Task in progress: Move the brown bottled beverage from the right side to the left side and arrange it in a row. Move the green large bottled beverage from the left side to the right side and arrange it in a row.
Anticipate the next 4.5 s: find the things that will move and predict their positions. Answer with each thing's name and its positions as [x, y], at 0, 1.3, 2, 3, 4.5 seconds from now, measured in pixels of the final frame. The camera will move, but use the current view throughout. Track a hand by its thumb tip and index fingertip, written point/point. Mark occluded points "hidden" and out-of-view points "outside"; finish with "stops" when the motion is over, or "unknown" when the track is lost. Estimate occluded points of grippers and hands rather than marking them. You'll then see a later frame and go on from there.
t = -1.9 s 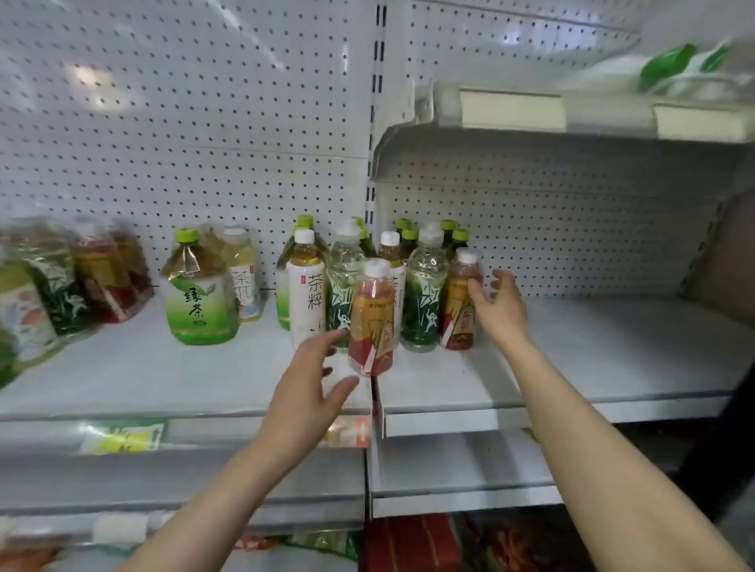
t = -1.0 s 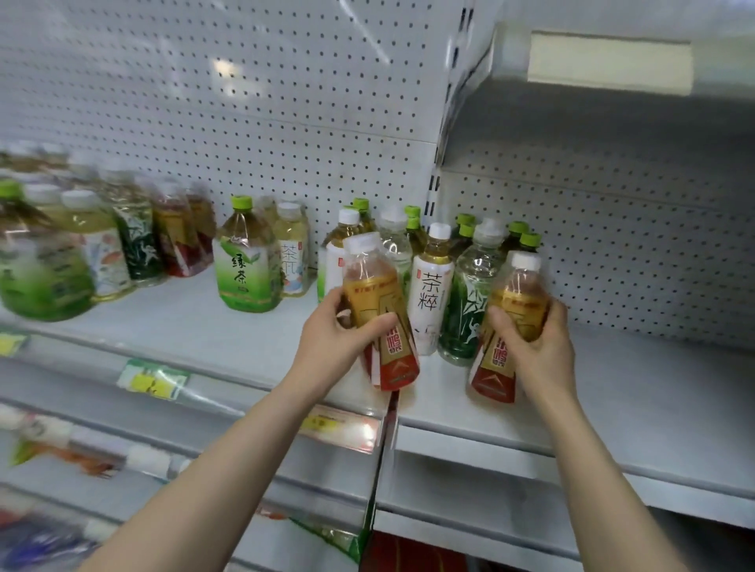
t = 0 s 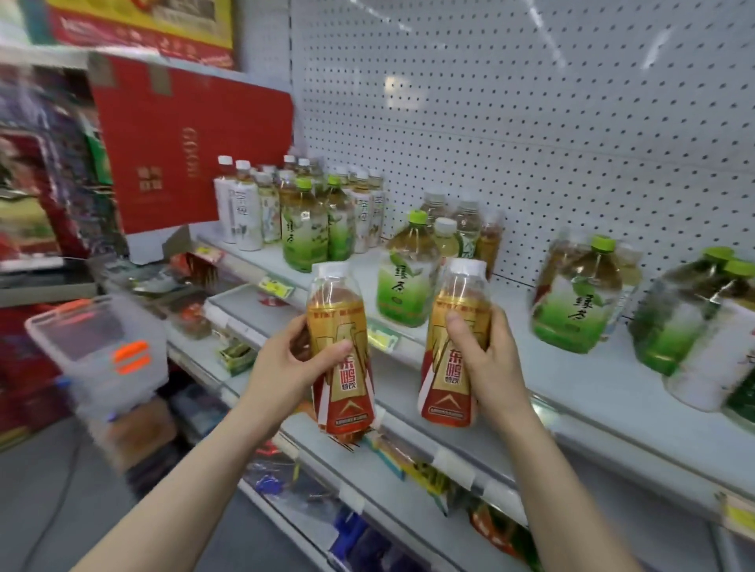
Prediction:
brown energy drink bottle: [340, 351] [252, 234] [265, 232] [382, 236] [316, 202]
brown energy drink bottle: [455, 344] [349, 241] [389, 233] [394, 220] [394, 220]
large green tea bottle: [408, 274] [408, 274] [408, 274] [402, 270] [438, 303]
large green tea bottle: [303, 229] [303, 229] [303, 229] [303, 229] [341, 241]
left hand: [349, 347]/[339, 323] [256, 235]/[274, 228] [269, 239]/[287, 225] [386, 246]/[384, 221] [321, 243]/[338, 228]
right hand: [448, 316]/[459, 306] [325, 222]/[361, 209] [383, 223]/[411, 200] [391, 223]/[410, 227] [402, 274]/[478, 262]

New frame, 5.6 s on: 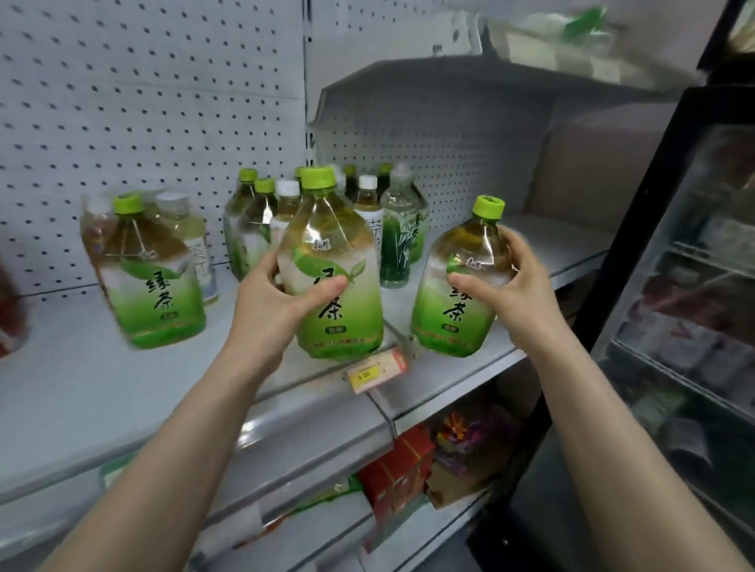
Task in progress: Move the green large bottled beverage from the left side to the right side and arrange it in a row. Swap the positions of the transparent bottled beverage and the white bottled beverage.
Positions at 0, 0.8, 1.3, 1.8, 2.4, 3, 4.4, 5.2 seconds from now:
large green tea bottle: [462, 283] [448, 234] [478, 211] stops
large green tea bottle: [332, 271] [353, 275] [391, 277] [442, 261] [424, 266] [368, 265] [351, 257] [360, 254]
clear bottle with green label: [399, 230] [399, 230] [399, 230] [402, 225] [413, 246] [330, 261] [346, 252] [306, 277]
white-label tea bottle: [367, 212] [367, 212] [367, 212] [367, 212] [367, 212] [367, 212] [398, 253] [372, 247]
left hand: [343, 284]/[313, 246] [440, 259]/[391, 238] [469, 259]/[426, 237] [428, 191]/[393, 165] [416, 199]/[414, 184] [333, 210]/[309, 196] [398, 207]/[387, 195] [335, 267]/[274, 262]
right hand: [450, 278]/[480, 228] [444, 232]/[445, 196] [461, 202]/[447, 182] [482, 199]/[474, 205] [471, 203]/[461, 202] [410, 200]/[410, 188] [411, 229]/[404, 189] [365, 243]/[362, 225]

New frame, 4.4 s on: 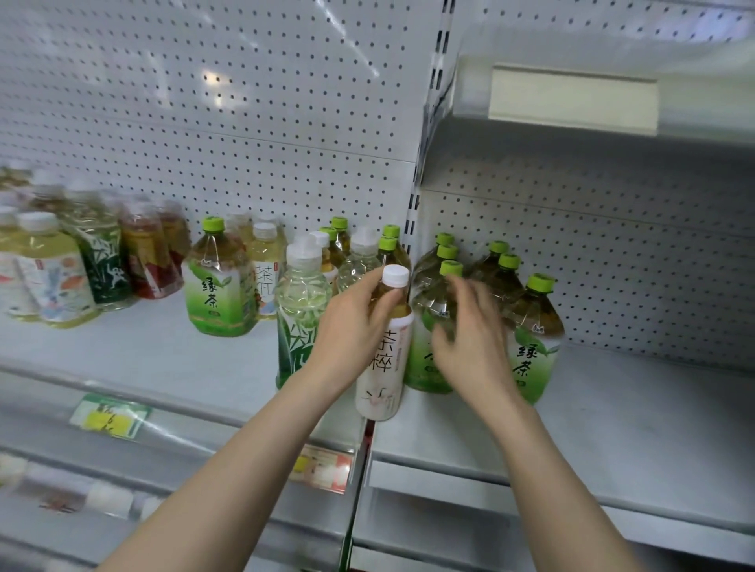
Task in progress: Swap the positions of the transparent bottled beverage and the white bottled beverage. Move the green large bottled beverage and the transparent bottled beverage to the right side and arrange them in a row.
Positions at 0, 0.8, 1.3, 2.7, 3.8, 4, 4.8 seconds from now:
clear bottle with green label: [302, 316] [263, 325] outside outside outside outside outside
white-label tea bottle: [385, 344] [348, 326] [23, 336] outside outside stops
left hand: [396, 290]/[399, 273] [281, 327]/[248, 300] outside outside outside outside outside
right hand: [436, 323]/[446, 273] [331, 316]/[356, 296] [26, 308]/[78, 294] outside outside outside outside

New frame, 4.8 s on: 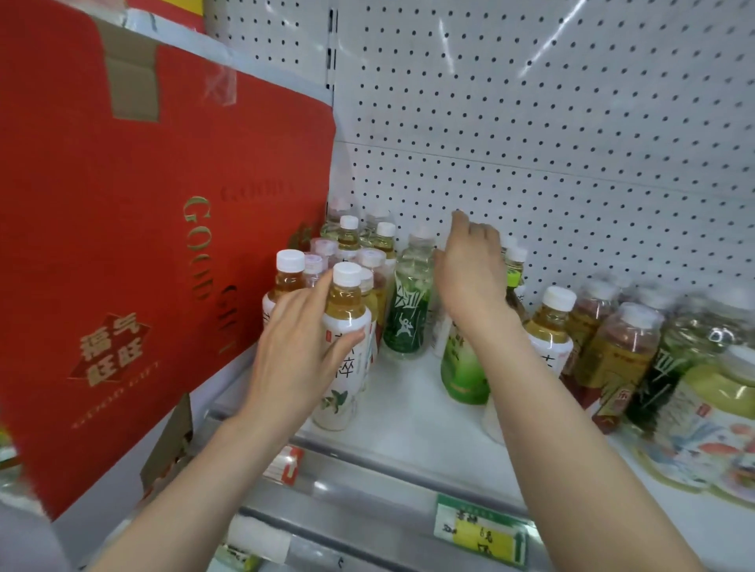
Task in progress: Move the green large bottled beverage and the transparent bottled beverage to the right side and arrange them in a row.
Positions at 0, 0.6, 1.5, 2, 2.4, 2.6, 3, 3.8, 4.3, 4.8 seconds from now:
large green tea bottle: [472, 354] [429, 367] [423, 374] [586, 416] [692, 479] [704, 474] outside outside outside outside
yellow fruit tea bottle: [702, 422] [702, 422] [702, 422] [687, 425] [744, 403] outside hidden hidden hidden hidden
yellow fruit tea bottle: [741, 472] [741, 472] [741, 472] outside outside outside stops
left hand: [361, 332]/[332, 264] [359, 331]/[329, 266] [463, 394]/[399, 326] [660, 466]/[559, 355] outside/[698, 420] outside/[710, 418] outside outside outside outside
right hand: [452, 252]/[465, 216] [423, 278]/[428, 282] [729, 399]/outside [681, 416]/[733, 416] [717, 448]/[720, 414] outside outside outside outside outside

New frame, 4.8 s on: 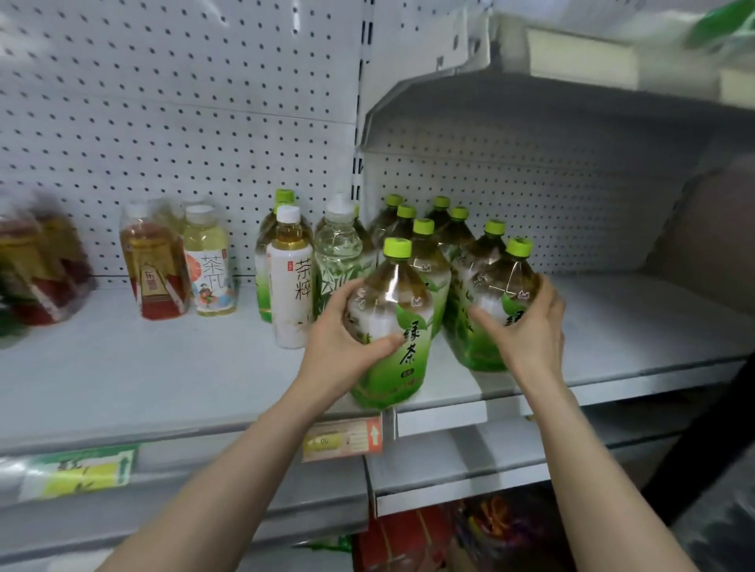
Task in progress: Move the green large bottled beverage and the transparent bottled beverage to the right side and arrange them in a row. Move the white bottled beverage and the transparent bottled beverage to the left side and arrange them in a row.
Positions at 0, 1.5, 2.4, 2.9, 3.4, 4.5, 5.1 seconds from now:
large green tea bottle: [388, 328] [398, 316] [349, 325] [289, 298] [293, 285] [276, 290] [276, 290]
large green tea bottle: [498, 310] [474, 307] [452, 315] [358, 302] [356, 287] [370, 284] [370, 284]
clear bottle with green label: [339, 257] [211, 293] [210, 295] [210, 295] [210, 295] [210, 295] [103, 292]
white-label tea bottle: [290, 278] [103, 306] [109, 308] [109, 308] [109, 308] [109, 308] outside
left hand: [405, 343]/[371, 282] [124, 274]/[101, 245] [369, 328]/[342, 250] [293, 344]/[296, 263] [287, 334]/[304, 250] [128, 325]/[32, 277] outside
right hand: [469, 311]/[537, 276] [168, 253]/[225, 224] [422, 302]/[487, 271] [330, 306]/[393, 247] [333, 315]/[383, 253] [209, 263]/[249, 210] [62, 252]/[131, 220]

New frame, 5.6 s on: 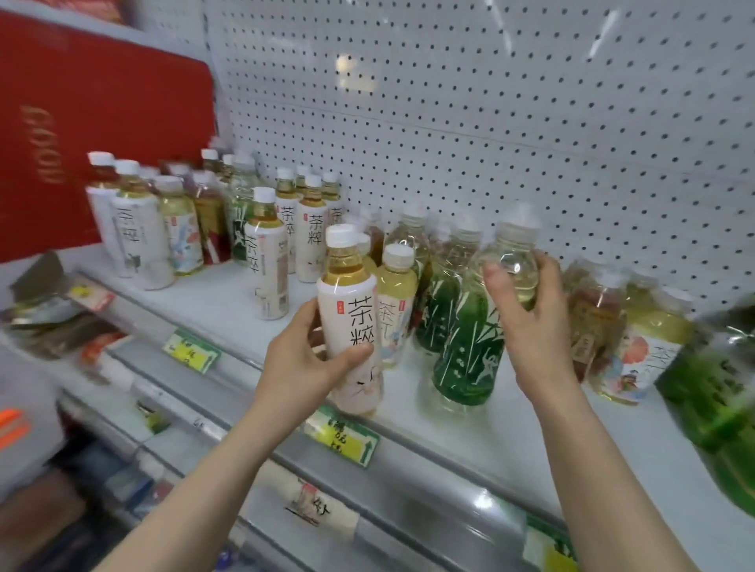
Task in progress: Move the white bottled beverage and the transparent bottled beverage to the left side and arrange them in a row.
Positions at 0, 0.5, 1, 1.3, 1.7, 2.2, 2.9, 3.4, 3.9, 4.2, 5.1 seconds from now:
clear bottle with green label: [486, 313] [215, 226] [164, 210] [178, 205] [94, 157] stops
white-label tea bottle: [267, 255] [267, 255] [267, 255] [267, 255] [258, 255] [261, 230] [207, 213] stops
white-label tea bottle: [350, 321] [164, 269] [85, 246] [104, 237] [150, 239] [163, 244] [279, 236] [247, 212] stops
white-label tea bottle with leaf picture: [142, 226] [142, 226] [142, 226] [142, 226] [142, 226] [142, 226] [142, 226] [142, 226] [163, 237] [268, 254] [276, 251]
white-label tea bottle: [107, 212] [107, 212] [107, 212] [107, 212] [107, 212] [107, 212] [107, 212] [107, 212] [107, 213] [123, 224] [232, 238]
left hand: [366, 349]/[342, 304] [180, 293]/[166, 258] [101, 269]/[92, 229] [118, 259]/[110, 223] [166, 265]/[154, 223] [178, 267]/[168, 227] [189, 240]/[184, 207] [143, 222]/[121, 183] [119, 207]/[107, 177] [132, 216]/[129, 187] [243, 240]/[231, 197]
right hand: [491, 263]/[524, 236] [240, 173]/[294, 161] [175, 189]/[227, 176] [190, 190]/[241, 178] [230, 230]/[267, 218] [247, 208]/[274, 196] [278, 215]/[304, 207] [181, 172]/[203, 156] [130, 202]/[165, 196] [240, 221]/[271, 215] [251, 221]/[278, 214]

